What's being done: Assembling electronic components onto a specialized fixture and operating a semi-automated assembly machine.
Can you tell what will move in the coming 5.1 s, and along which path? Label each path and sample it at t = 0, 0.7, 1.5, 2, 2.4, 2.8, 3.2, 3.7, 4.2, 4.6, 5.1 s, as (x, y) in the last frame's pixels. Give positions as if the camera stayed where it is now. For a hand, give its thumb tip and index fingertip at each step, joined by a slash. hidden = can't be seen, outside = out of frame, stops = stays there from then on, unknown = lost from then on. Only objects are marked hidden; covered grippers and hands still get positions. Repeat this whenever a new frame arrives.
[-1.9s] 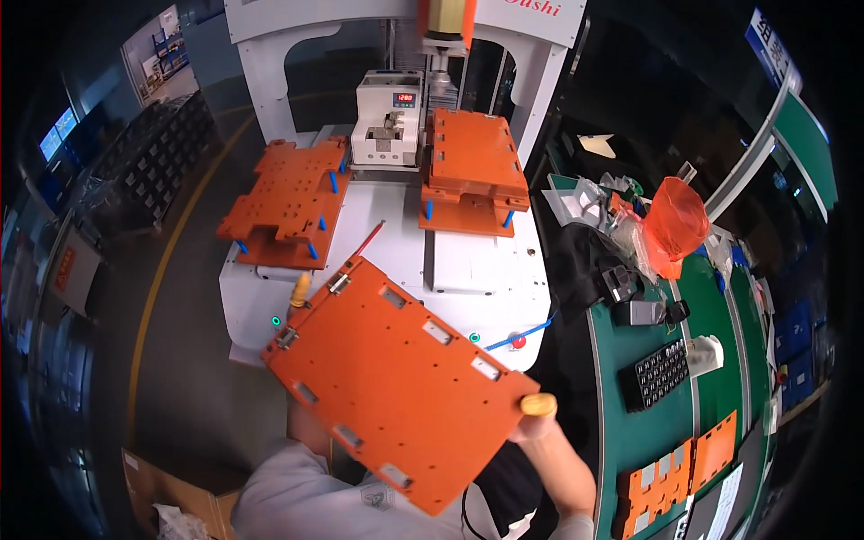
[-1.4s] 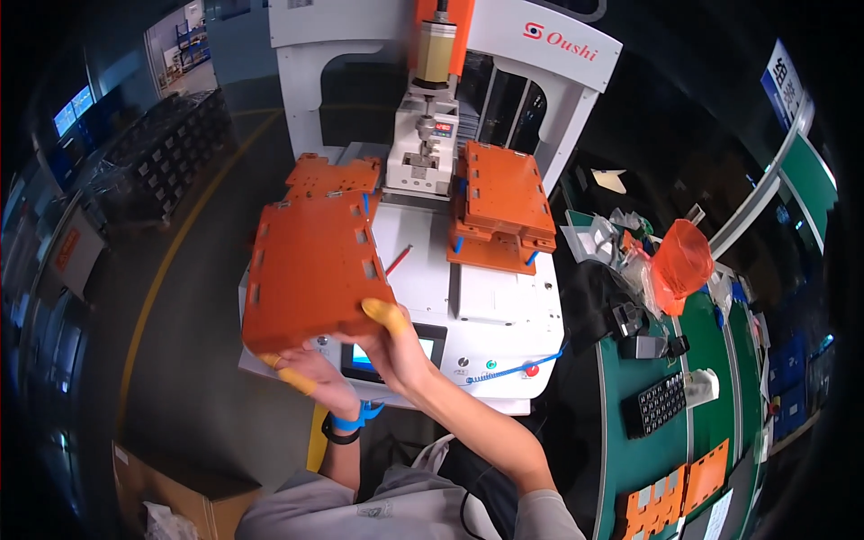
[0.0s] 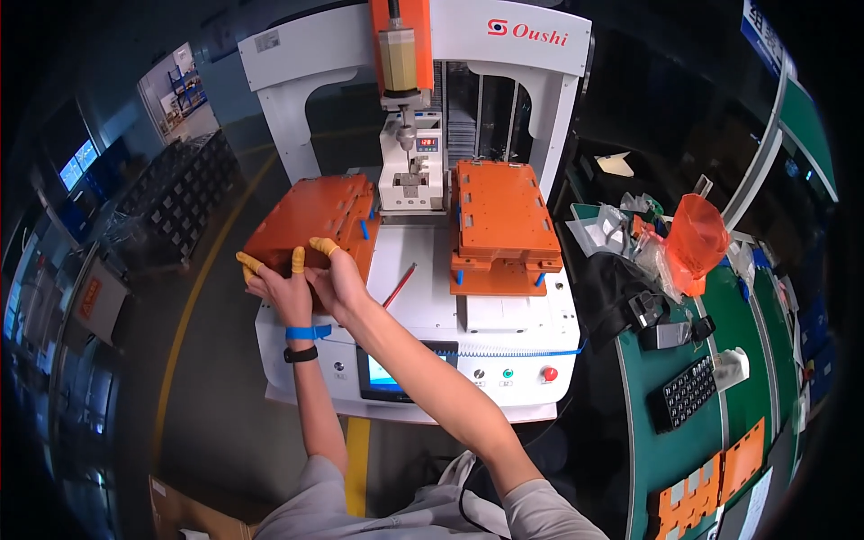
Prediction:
left hand: (298, 249)/(242, 255) (294, 258)/(239, 261) (335, 341)/(302, 346) (346, 351)/(319, 355) (340, 349)/(313, 354) (385, 349)/(354, 338) (539, 391)/(547, 377) (663, 498)/(685, 478) (666, 497)/(686, 466) (661, 497)/(678, 474) (661, 496)/(683, 465)
right hand: (316, 240)/(307, 237) (393, 266)/(380, 249) (516, 276)/(492, 260) (533, 295)/(512, 271) (541, 299)/(521, 278) (557, 306)/(540, 285) (598, 356)/(569, 342) (640, 517)/(659, 495) outside (661, 539)/outside (659, 538)/outside

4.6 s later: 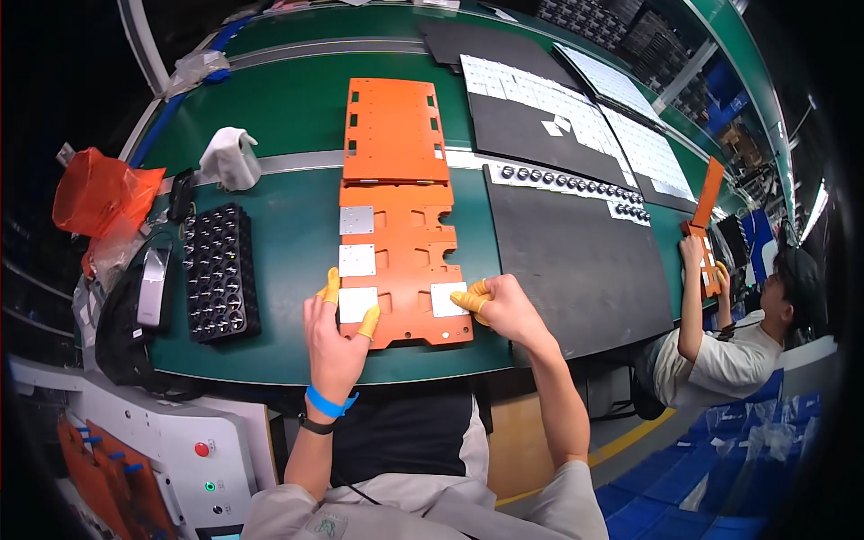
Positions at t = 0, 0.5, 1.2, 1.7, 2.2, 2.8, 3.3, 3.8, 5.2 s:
white square board with black lens: (448, 300) (448, 299) (448, 298) (451, 298) (449, 297) (454, 297) (535, 273) (569, 278) (569, 276)
left hand: (370, 311)/(341, 278) (368, 309)/(326, 272) (367, 313)/(322, 268) (373, 312)/(324, 267) (451, 337)/(410, 283) (455, 339)/(414, 285) (447, 340)/(412, 290) stops
right hand: (454, 293)/(467, 310) (452, 295)/(468, 316) (458, 297)/(468, 315) (454, 297)/(470, 318) (450, 298)/(462, 320) (455, 294)/(465, 319) (548, 280)/(540, 260) (588, 284)/(592, 257) (575, 281)/(586, 268)

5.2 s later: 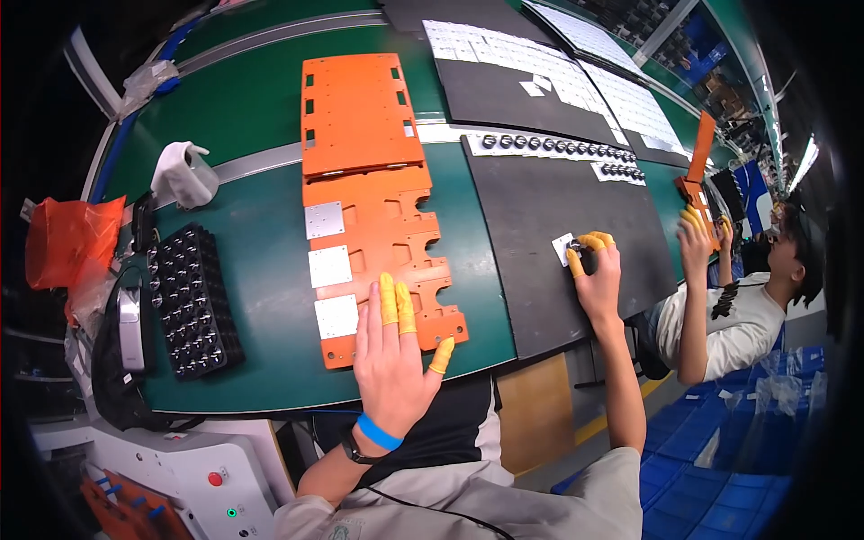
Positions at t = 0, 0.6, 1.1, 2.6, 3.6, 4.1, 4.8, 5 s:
white square board with black lens: (567, 248) (594, 174) (596, 171) stops
white square board with black lens: (329, 266) (329, 266) (329, 266) (358, 270) (591, 172) stops
left hand: (442, 341)/(401, 290) (439, 342)/(396, 291) (439, 341)/(397, 288) (343, 265)/(377, 274) (281, 312)/(280, 293) (314, 332)/(309, 320) (331, 316)/(328, 316) (324, 325)/(321, 321)
right hand: (574, 254)/(585, 239) (598, 176)/(607, 168) (594, 172)/(603, 165) (523, 230)/(536, 204) (593, 178)/(598, 163) (588, 173)/(590, 159) (346, 227)/(369, 217) (302, 220)/(341, 209)

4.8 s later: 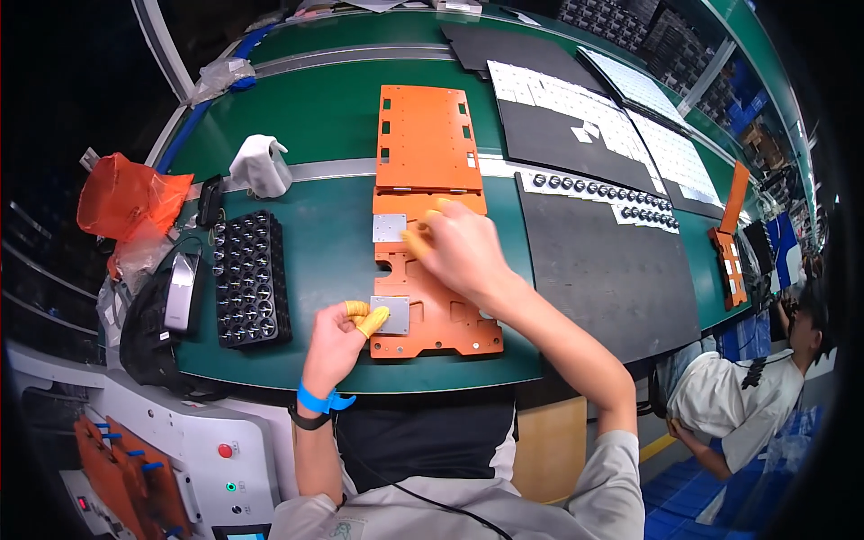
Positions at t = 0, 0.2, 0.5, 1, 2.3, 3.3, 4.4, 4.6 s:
white square board with black lens: (389, 228) (385, 224) (490, 239) (612, 262) (621, 214) (616, 211) hidden hidden
white square board with black lens: (390, 315) (382, 318) (385, 330) (571, 321) (568, 324) (579, 286) (603, 213) (603, 212)
left hand: (383, 314)/(379, 314) (376, 320)/(373, 317) (380, 328)/(377, 320) (558, 329)/(560, 310) (570, 336)/(562, 312) (562, 356)/(551, 324) stops
right hand: (411, 236)/(432, 231) (370, 225)/(406, 221) (395, 210)/(425, 222) (628, 254)/(620, 254) (616, 212)/(628, 203) (587, 294)/(596, 289) (605, 212)/(620, 213) (605, 211)/(621, 213)

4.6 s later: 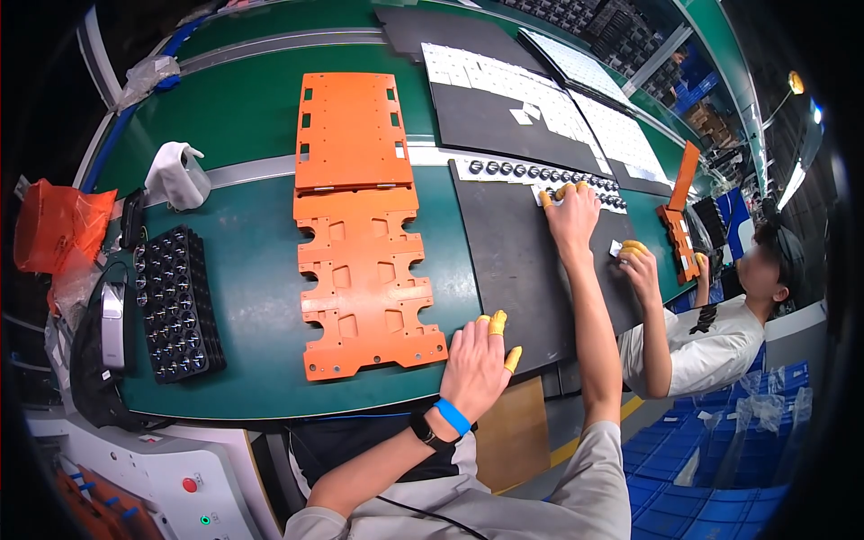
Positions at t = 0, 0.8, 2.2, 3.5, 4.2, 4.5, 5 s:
closed orange fixture: hidden hidden hidden (213, 416) (573, 447) (555, 455) (512, 441)
left hand: (514, 349)/(494, 326) (507, 400)/(494, 376) outside/(135, 527) (211, 502)/(211, 462) (478, 490)/(494, 458) (466, 471)/(477, 444) (443, 444)/(453, 426)
right hand: (545, 195)/(562, 196) (457, 295)/(467, 293) (450, 331)/(441, 332) (329, 486)/(297, 391) (571, 489)/(577, 465) (556, 471)/(561, 464) (510, 450)/(513, 445)

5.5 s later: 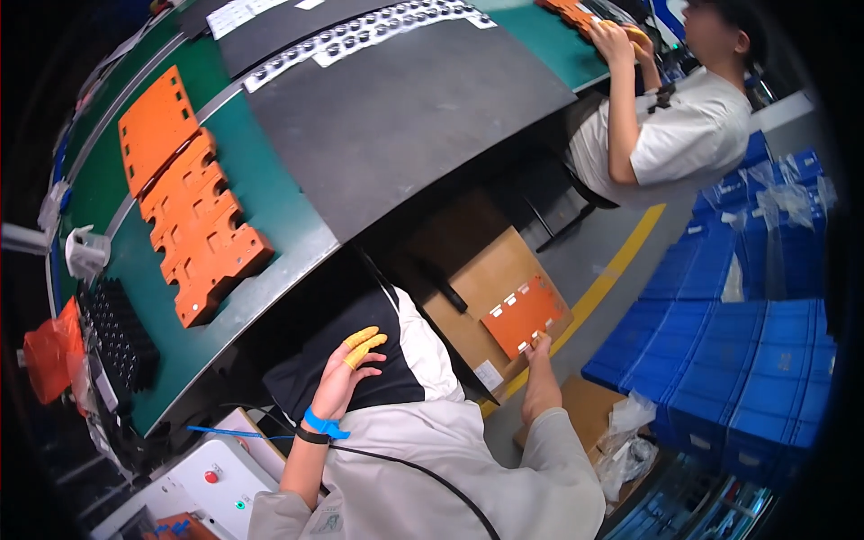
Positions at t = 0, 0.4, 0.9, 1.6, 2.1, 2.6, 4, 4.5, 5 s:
bunch of flat white square boards: outside outside outside outside outside outside (292, 20) (269, 29) (279, 28)
left hand: (360, 344)/(374, 328) (353, 348)/(359, 314) (213, 267)/(192, 228) (227, 271)/(185, 230) (231, 273)/(193, 232) (222, 275)/(188, 229) (228, 266)/(200, 229) (226, 264)/(200, 229) (220, 267)/(195, 227)
right hand: (546, 327)/(543, 324) (516, 283)/(523, 273) (282, 76)/(272, 59) (322, 14)/(333, 2) outside outside (271, 27)/(297, 5) (241, 38)/(269, 16) (251, 50)/(252, 33)

